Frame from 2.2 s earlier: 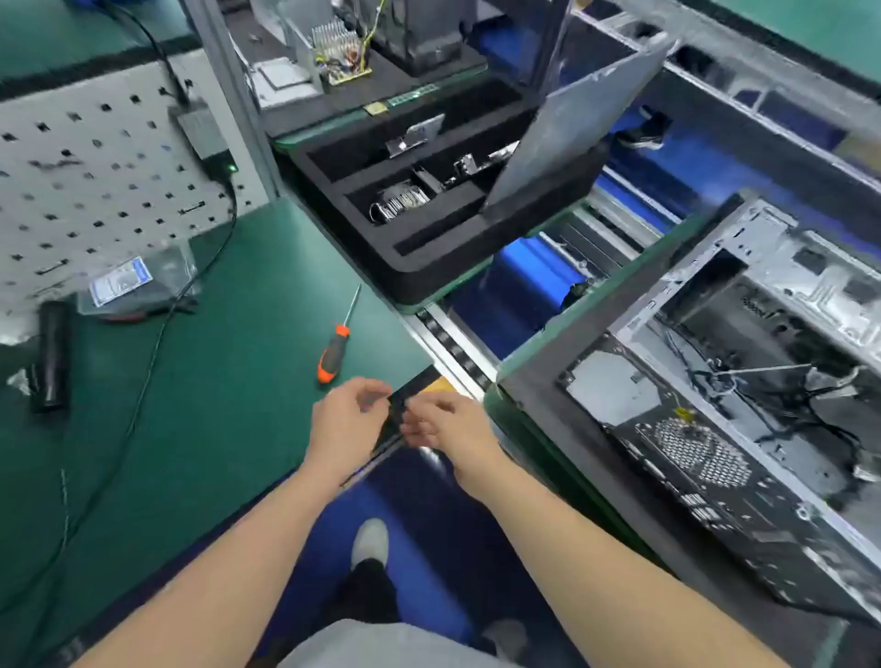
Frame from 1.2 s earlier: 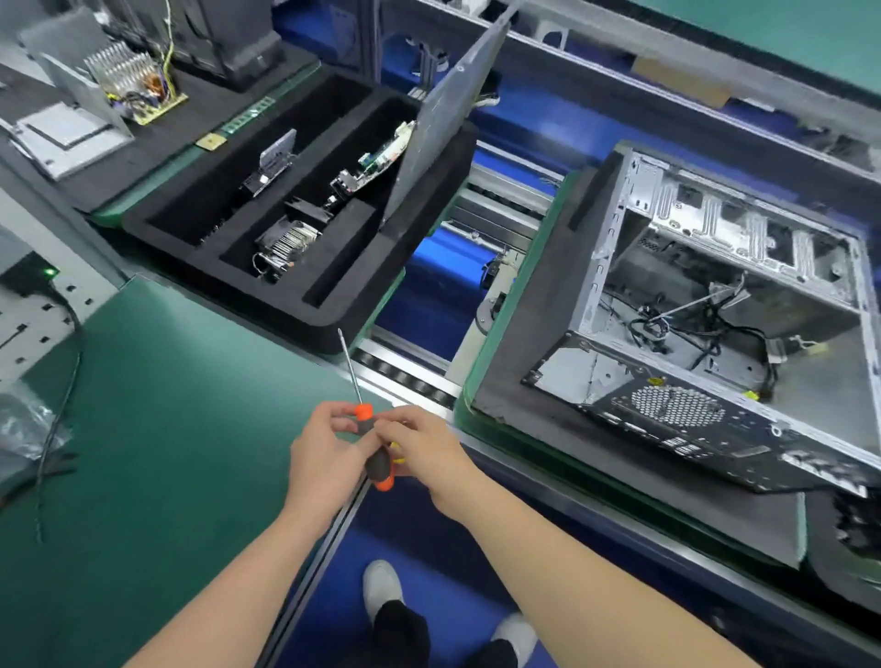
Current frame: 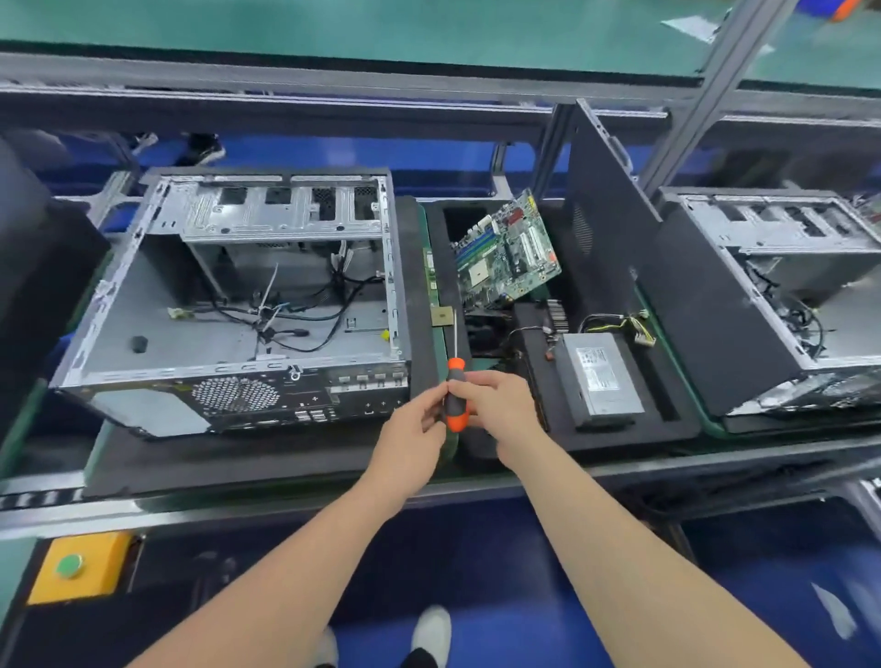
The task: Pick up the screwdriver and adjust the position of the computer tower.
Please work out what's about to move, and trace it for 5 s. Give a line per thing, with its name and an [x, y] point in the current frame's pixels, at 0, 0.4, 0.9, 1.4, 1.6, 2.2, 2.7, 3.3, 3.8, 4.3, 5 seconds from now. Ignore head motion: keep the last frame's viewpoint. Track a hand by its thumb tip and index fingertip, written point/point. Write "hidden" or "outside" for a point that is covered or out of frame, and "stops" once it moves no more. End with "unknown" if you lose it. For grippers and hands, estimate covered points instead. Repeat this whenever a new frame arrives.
orange and black screwdriver: [456, 377] [450, 389] [451, 394] [456, 388] stops
open computer tower case: [248, 296] [248, 296] [248, 296] [266, 296] [265, 295] [231, 231] [274, 168] [256, 157] [291, 162] [307, 134] [299, 117]
left hand: [430, 434]/[452, 385] [420, 434]/[439, 394] [337, 442]/[357, 430] [212, 383]/[187, 362] [213, 377]/[181, 382] [97, 132]/[86, 111] [90, 19]/[91, 10] [171, 156]/outside [162, 174]/[85, 102] [174, 112]/[167, 95] [271, 167]/[261, 161]
right hand: [451, 387]/[457, 380] [441, 392]/[457, 383] [433, 339]/[444, 325] [257, 388]/[293, 363] [262, 389]/[310, 366] [144, 155]/[228, 170] outside/[194, 3] outside/[204, 51] [367, 114]/[420, 92] [383, 122]/[394, 132] [371, 154]/[396, 176]

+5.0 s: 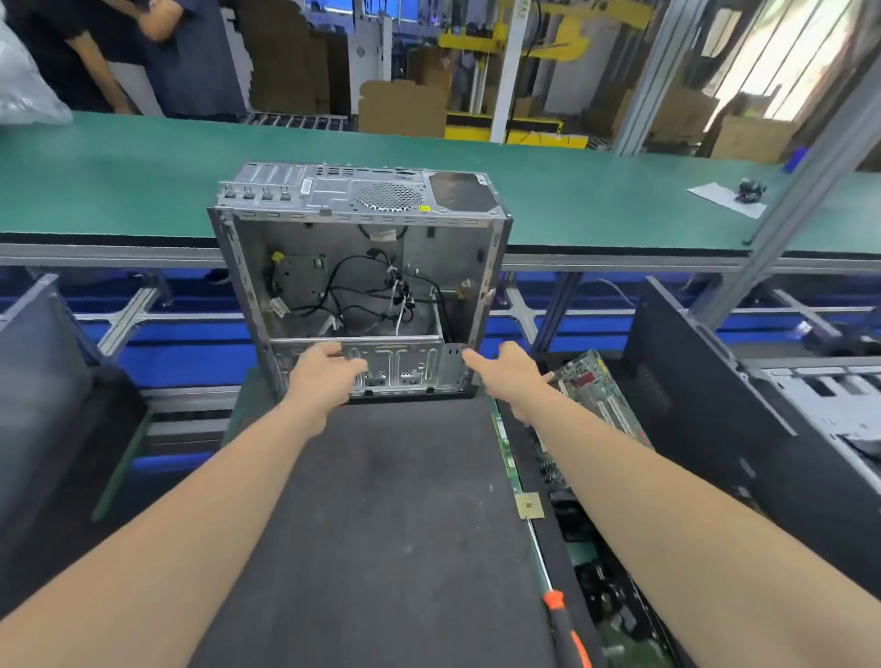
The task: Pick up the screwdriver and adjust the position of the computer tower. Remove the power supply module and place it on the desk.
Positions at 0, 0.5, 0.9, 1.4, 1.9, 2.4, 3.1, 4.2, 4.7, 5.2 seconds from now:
grey power supply module: [750, 625] [750, 625] [748, 603] [750, 586] [787, 553] [664, 492] [327, 601] [365, 607] [366, 604] [373, 604]
left hand: [362, 365]/[346, 351] [643, 528]/[658, 523] [687, 594]/[730, 567] [700, 595]/[743, 544] [729, 571]/[713, 513] [606, 457]/[593, 449] [237, 542]/[277, 546] [298, 554]/[302, 553] [293, 545]/[287, 580] outside/[301, 536]
right hand: [467, 350]/[490, 369] [702, 508]/[698, 500] [720, 637]/[765, 606] [722, 632]/[772, 601] [774, 618]/[833, 564] [636, 560]/[691, 490] [366, 587]/[364, 581] [411, 532]/[402, 518] [406, 540]/[406, 557] [407, 559]/[403, 526]

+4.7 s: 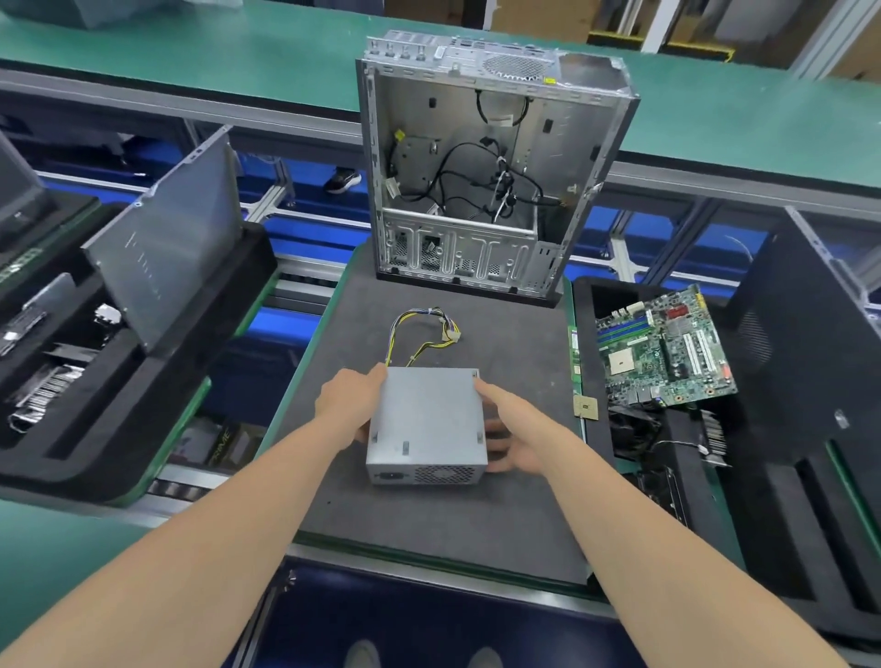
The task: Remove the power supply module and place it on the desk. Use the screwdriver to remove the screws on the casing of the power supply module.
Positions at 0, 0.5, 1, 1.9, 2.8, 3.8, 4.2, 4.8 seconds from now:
orange and black screwdriver: [596, 504] [596, 504] [596, 504] [596, 504] [596, 504] [593, 503] [593, 418] [575, 336]
grey power supply module: [428, 424] [436, 421] [437, 423] [453, 359] [458, 421] [470, 440] stops
left hand: [380, 365]/[370, 394] [428, 470]/[387, 361] [426, 473]/[404, 373] [435, 301]/[460, 337] [426, 403]/[411, 425] [491, 398]/[510, 389] [479, 388]/[508, 375] [521, 377]/[530, 375]
right hand: [470, 385]/[466, 404] [468, 397]/[469, 375] [470, 410]/[481, 396] [502, 357]/[460, 382] [504, 377]/[497, 385] [573, 473]/[608, 478] [587, 423]/[593, 432] [570, 307]/[589, 311]

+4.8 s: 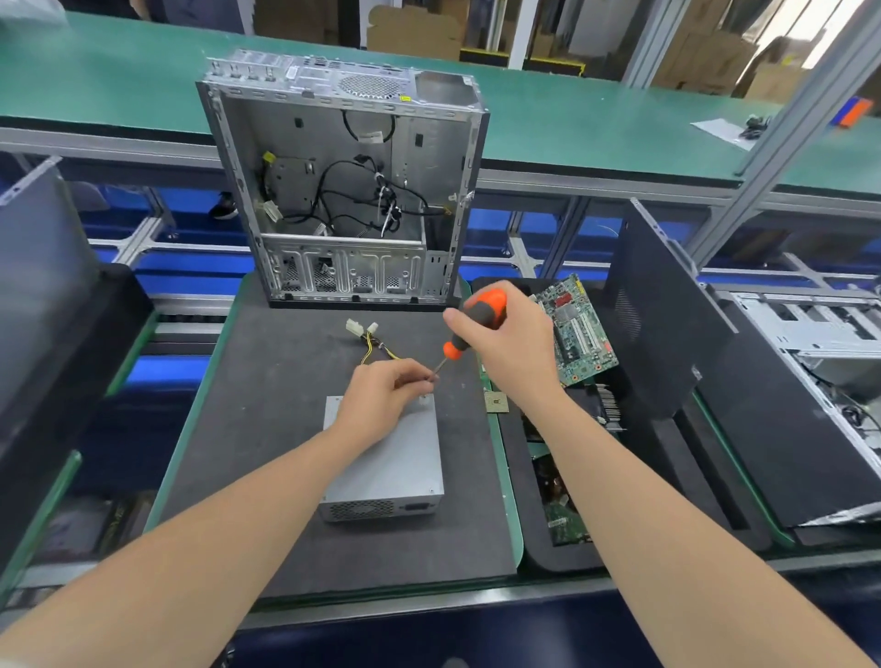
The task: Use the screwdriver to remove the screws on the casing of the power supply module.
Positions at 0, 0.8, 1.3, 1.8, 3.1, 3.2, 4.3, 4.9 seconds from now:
orange and black screwdriver: [460, 340] [441, 337] [433, 337] [432, 341] [433, 338] [432, 339] [432, 338] [438, 348]
left hand: [426, 386]/[434, 383] [401, 382]/[423, 380] [401, 384]/[424, 384] [434, 366]/[445, 362] [432, 374]/[444, 373] [432, 369]/[443, 357] [433, 354]/[447, 352] [428, 369]/[438, 380]
right hand: [453, 313]/[472, 314] [426, 304]/[454, 302] [417, 315]/[442, 306] [411, 314]/[449, 306] [437, 337]/[432, 326] [444, 335]/[430, 331] [428, 341]/[433, 321] [441, 302]/[445, 303]

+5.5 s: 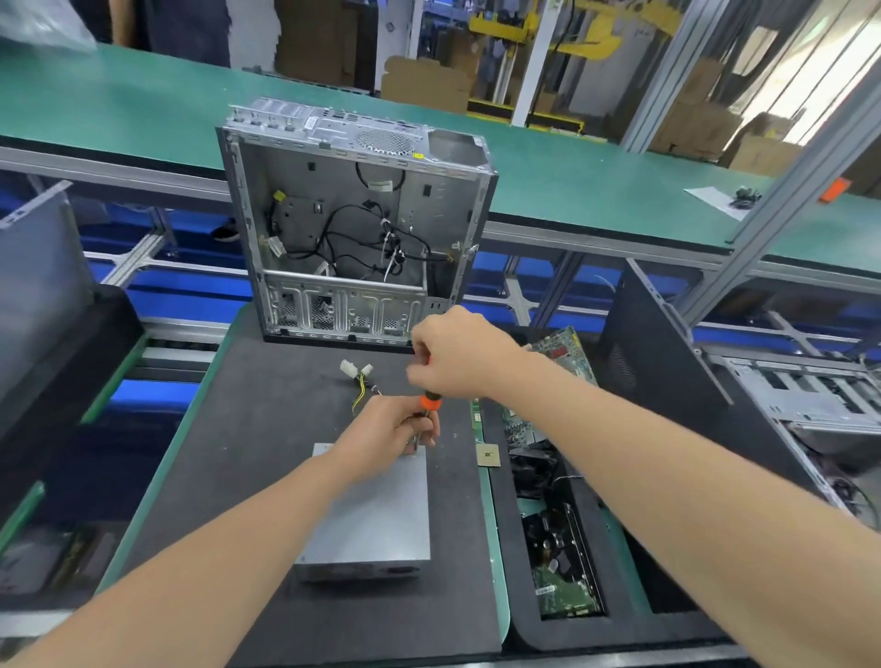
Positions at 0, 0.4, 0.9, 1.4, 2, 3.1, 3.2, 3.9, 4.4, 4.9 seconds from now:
orange and black screwdriver: [431, 401] [427, 402] [423, 401] [416, 394] [420, 402] [435, 393] [436, 389] [426, 394] [432, 380] [430, 401]
left hand: [414, 421]/[430, 439] [418, 420]/[431, 436] [417, 429]/[431, 440] [415, 418]/[427, 430] [419, 423]/[430, 434] [431, 416]/[442, 399] [429, 410]/[437, 395] [432, 408]/[440, 396] [433, 402]/[447, 391] [439, 402]/[450, 398]
right hand: [419, 363]/[438, 362] [424, 358]/[423, 358] [408, 342]/[428, 348] [402, 358]/[418, 355] [410, 351]/[422, 343] [421, 368]/[445, 359] [427, 380]/[437, 362] [407, 341]/[442, 352] [442, 394]/[428, 375] [408, 351]/[447, 356]

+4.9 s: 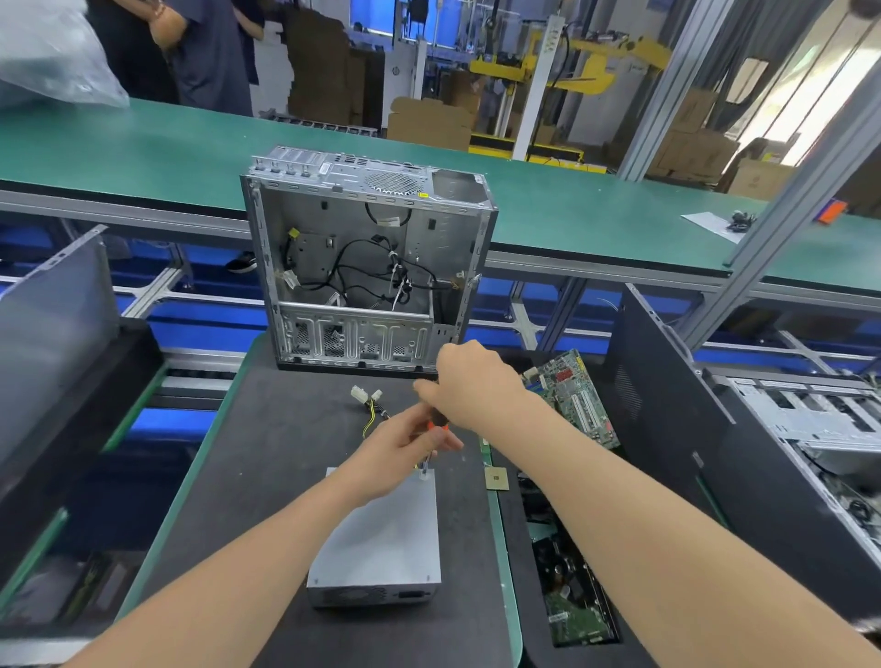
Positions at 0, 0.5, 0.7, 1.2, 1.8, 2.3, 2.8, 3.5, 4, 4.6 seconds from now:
orange and black screwdriver: [438, 424] [438, 418] [438, 421] [440, 416] [437, 414] [436, 413] [435, 418] [439, 419] [435, 417] [429, 408]
right hand: [416, 377]/[453, 381] [443, 424]/[431, 411] [402, 388]/[439, 375] [428, 398]/[441, 389] [406, 364]/[449, 370] [440, 402]/[435, 394] [394, 376]/[440, 375] [452, 407]/[433, 429] [414, 385]/[447, 386] [413, 401]/[420, 387]

